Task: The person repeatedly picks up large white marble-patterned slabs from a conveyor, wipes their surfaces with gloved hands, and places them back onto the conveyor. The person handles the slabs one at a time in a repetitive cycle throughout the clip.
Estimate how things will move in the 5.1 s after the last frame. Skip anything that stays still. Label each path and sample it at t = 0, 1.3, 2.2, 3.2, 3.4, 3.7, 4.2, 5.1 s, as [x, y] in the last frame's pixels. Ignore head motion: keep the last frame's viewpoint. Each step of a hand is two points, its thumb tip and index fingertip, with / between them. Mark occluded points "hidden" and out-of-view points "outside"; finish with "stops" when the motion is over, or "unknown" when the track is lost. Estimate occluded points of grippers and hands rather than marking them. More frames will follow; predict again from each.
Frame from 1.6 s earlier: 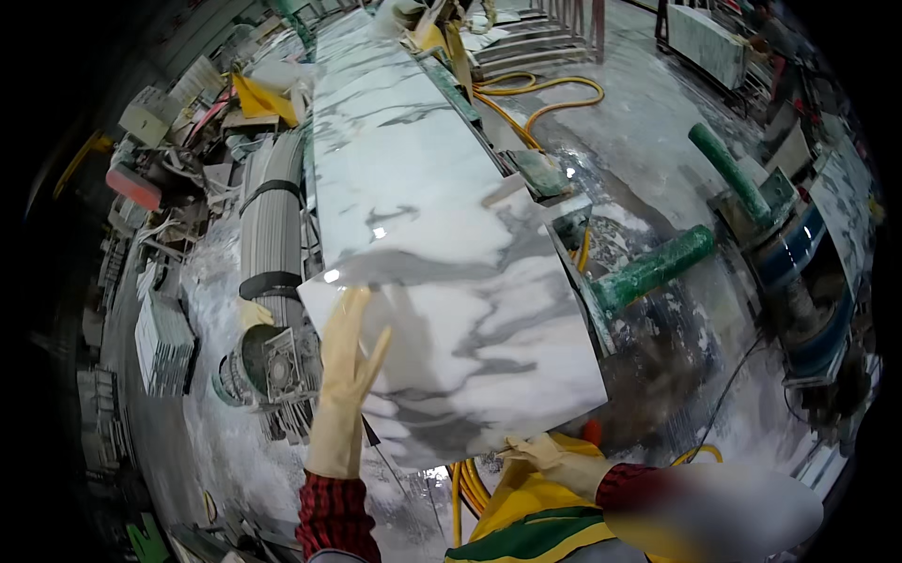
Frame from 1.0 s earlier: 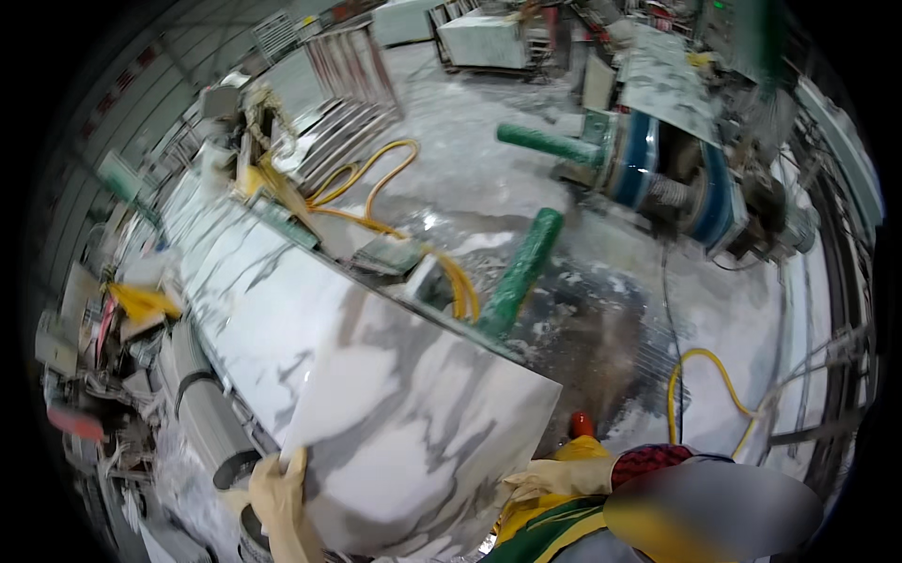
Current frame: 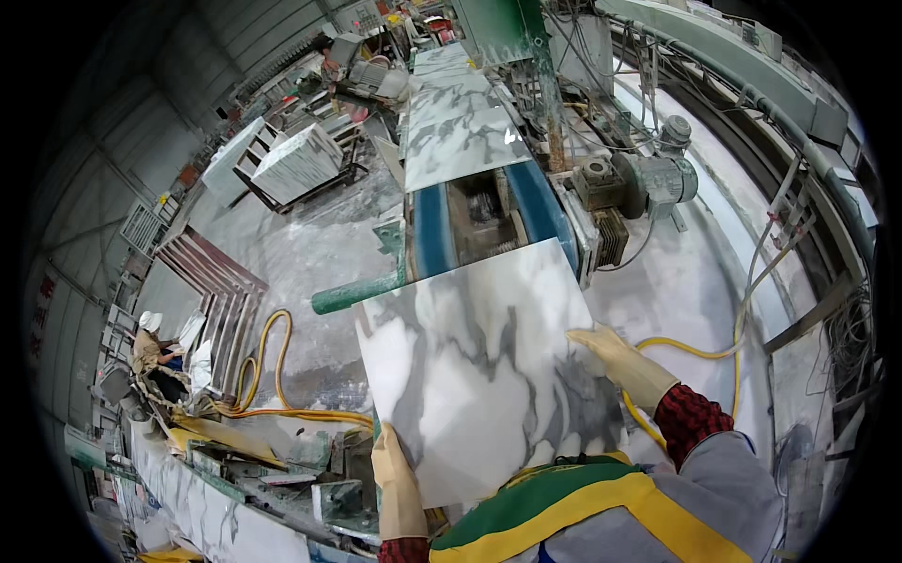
white marble slab with bold grey veins: [479, 366] [487, 247] [486, 236] [479, 208] [477, 213] [478, 211] [481, 209] [475, 200]
left hand: [382, 422]/[394, 427] [407, 286]/[420, 300] [408, 287]/[421, 299] [415, 260]/[410, 260] [449, 252]/[445, 234] [450, 249]/[446, 231] [447, 243]/[445, 226] [449, 231]/[447, 217]
right hand: [569, 335]/[570, 331] [575, 319]/[579, 296] [568, 260]/[579, 275] [542, 238]/[544, 215] [510, 237]/[510, 211] [509, 235]/[508, 207] [462, 284]/[448, 262] [569, 246]/[562, 236]

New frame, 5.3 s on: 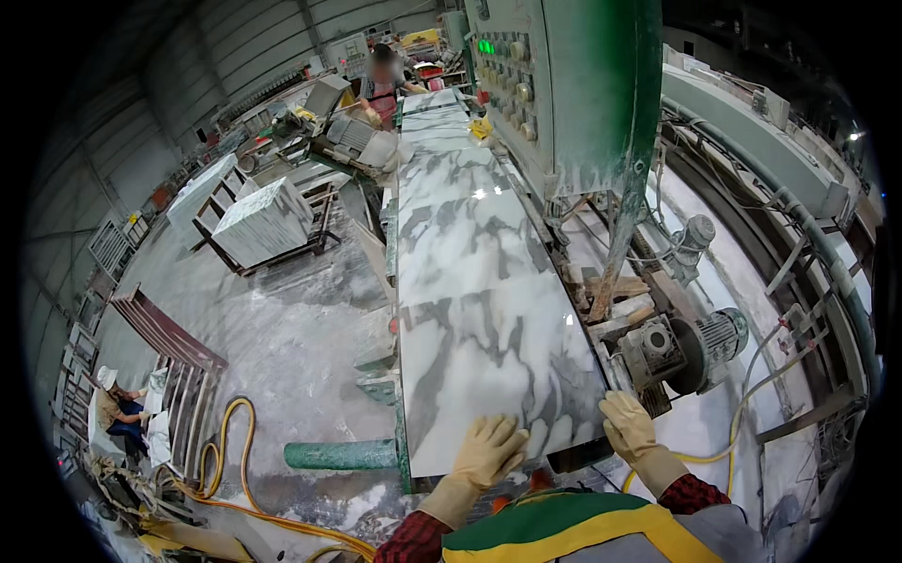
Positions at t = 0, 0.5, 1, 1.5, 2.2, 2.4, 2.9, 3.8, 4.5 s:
white marble slab with bold grey veins: [496, 373] [510, 362] [507, 350] [501, 345] [497, 335] [495, 333] [494, 329] [485, 316] [485, 312]
left hand: [519, 452]/[522, 429] [454, 462]/[459, 443] [449, 421]/[450, 400] [453, 414]/[453, 394] [453, 405]/[453, 385] [452, 402]/[452, 384] [451, 398]/[453, 379] [448, 388]/[449, 371] [446, 379]/[447, 362]
right hand: [610, 419]/[606, 409] [545, 420]/[540, 398] [544, 414]/[539, 397] [545, 409]/[540, 395] [544, 403]/[540, 387] [543, 400]/[539, 386] [543, 396]/[540, 384] [541, 389]/[537, 377] [539, 382]/[535, 370]

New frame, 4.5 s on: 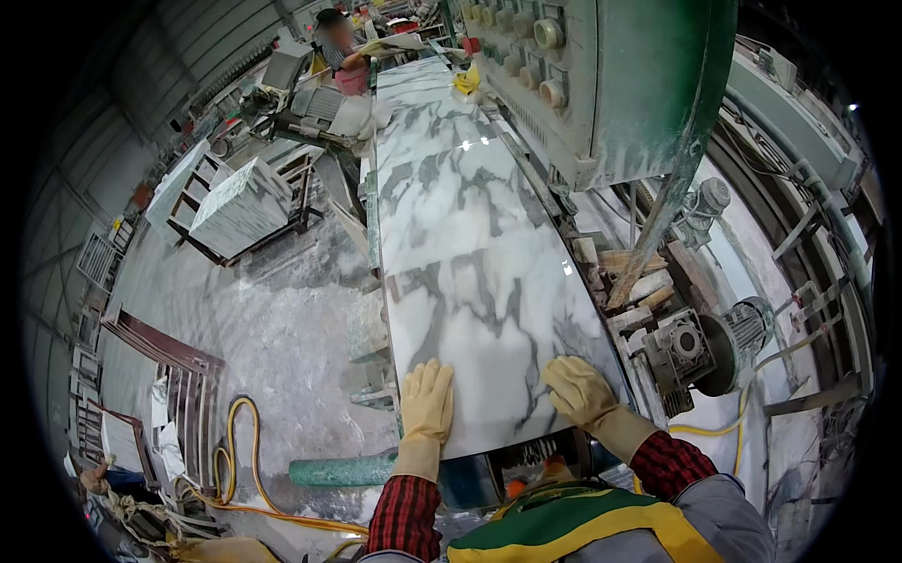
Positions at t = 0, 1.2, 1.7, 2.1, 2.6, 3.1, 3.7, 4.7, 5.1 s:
white marble slab with bold grey veins: [493, 338] [479, 421] [483, 475] stops
left hand: [449, 387]/[449, 369] outside outside outside outside outside outside outside outside
right hand: [556, 392]/[551, 379] [552, 336]/[544, 319] [577, 378]/[576, 354] outside outside outside outside outside outside

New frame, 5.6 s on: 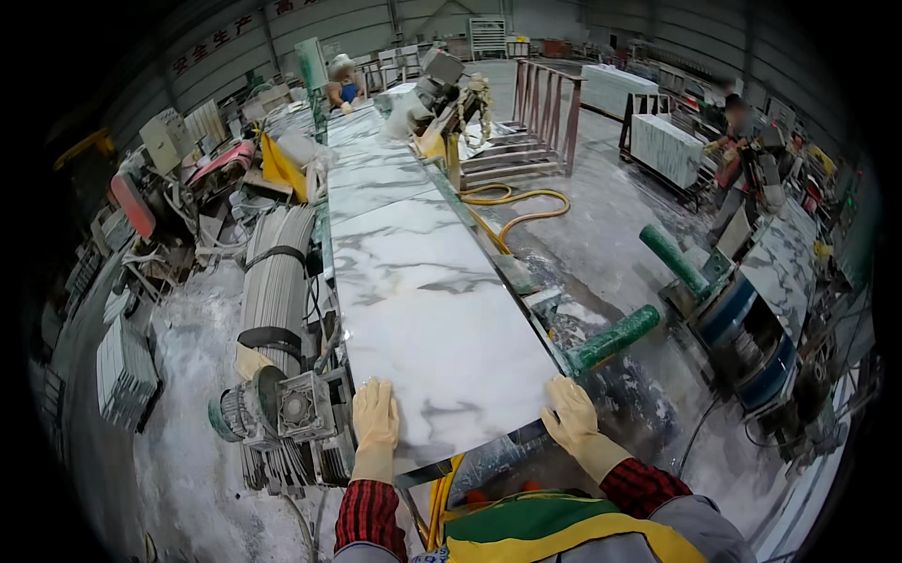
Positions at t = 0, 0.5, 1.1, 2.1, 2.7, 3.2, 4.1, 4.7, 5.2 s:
mostly white marble slab with faint veins: [440, 366] [456, 368] [465, 372] [465, 378] [466, 382] [468, 385] [455, 388] [465, 385] [481, 380]
left hand: [393, 402]/[386, 383] [402, 457]/[397, 437] [395, 471]/[398, 458] [396, 403]/[391, 384] [395, 407]/[390, 389] [396, 412]/[391, 393] [399, 407]/[394, 385] [373, 336]/[370, 318] [371, 315]/[366, 308]
right hand: [546, 411]/[552, 387] [546, 415]/[552, 391] [565, 438]/[567, 416] [524, 434]/[531, 455] [523, 436]/[530, 453] [527, 438]/[526, 458] [542, 454]/[543, 463] [534, 464]/[541, 482] [520, 455]/[511, 470]

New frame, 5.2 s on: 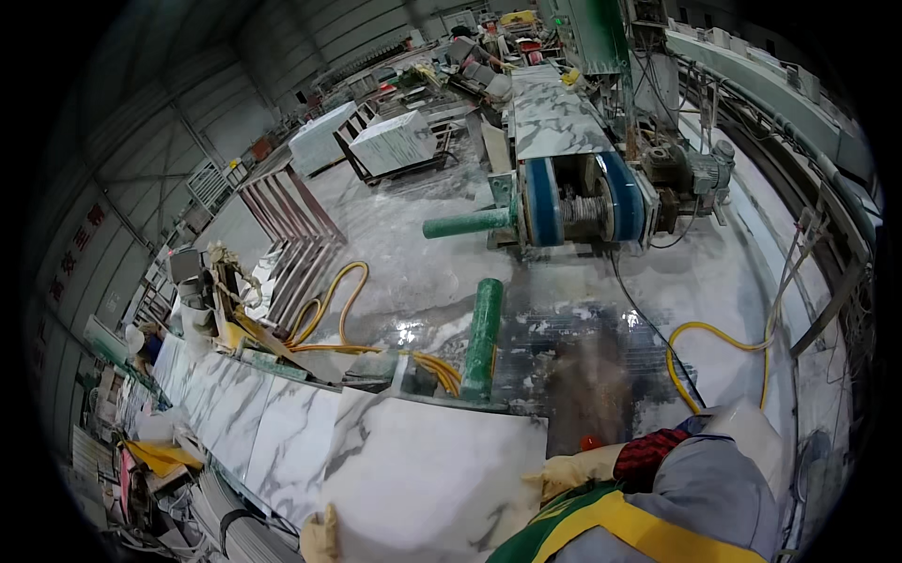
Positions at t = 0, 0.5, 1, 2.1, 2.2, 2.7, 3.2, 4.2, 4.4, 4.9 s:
mostly white marble slab with faint veins: [430, 479] [461, 332] [588, 213] [562, 120] [563, 119] [565, 122] [563, 115] [568, 108] [563, 92] [561, 104]
left hand: [322, 511]/[315, 509] [344, 450]/[352, 474] [491, 291]/[499, 308] [520, 230]/[522, 247] [520, 229]/[522, 246] [521, 220]/[514, 229] [521, 210]/[515, 221] [535, 212]/[527, 200] [551, 205]/[548, 191] [560, 194]/[557, 182]
right hand: [524, 482]/[534, 493] [548, 317]/[542, 316] [620, 220]/[624, 225] [649, 237]/[647, 248] [648, 235]/[646, 246] [640, 217]/[641, 227] [636, 209]/[637, 219] [648, 233]/[650, 251] [645, 214]/[656, 219] [601, 188]/[602, 172]

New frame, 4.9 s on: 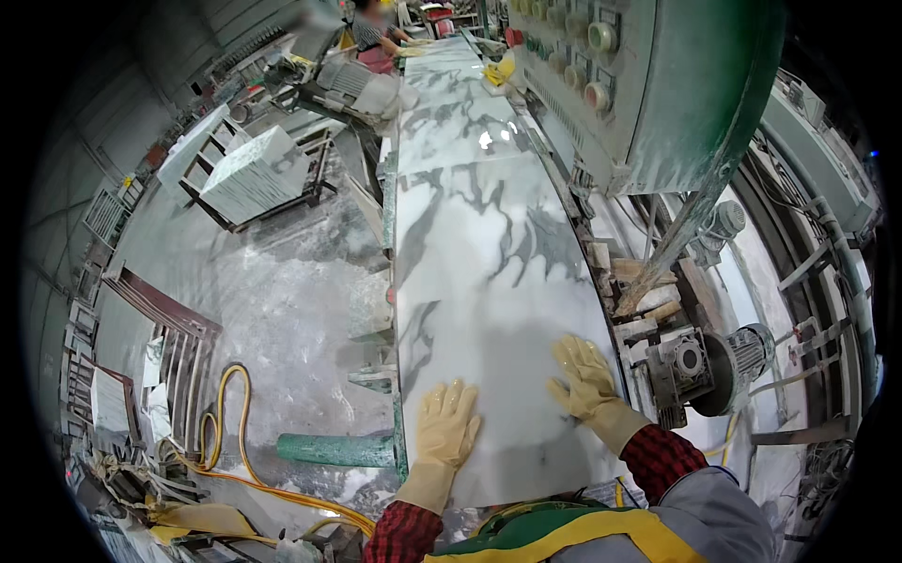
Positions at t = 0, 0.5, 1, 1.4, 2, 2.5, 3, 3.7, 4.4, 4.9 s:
mostly white marble slab with faint veins: [505, 387] [509, 384] [506, 390] [505, 410] [502, 410] [508, 403] [489, 378] stops
left hand: [477, 417]/[471, 388] [412, 493]/[399, 475] [405, 526]/[391, 511] [432, 510]/[423, 493] outside outside outside outside outside outside
right hand: [553, 384]/[560, 348] [478, 425]/[473, 395] [438, 476]/[425, 457] [595, 443]/[587, 428] [593, 439]/[587, 417] [600, 426]/[590, 405] outside outside outside outside

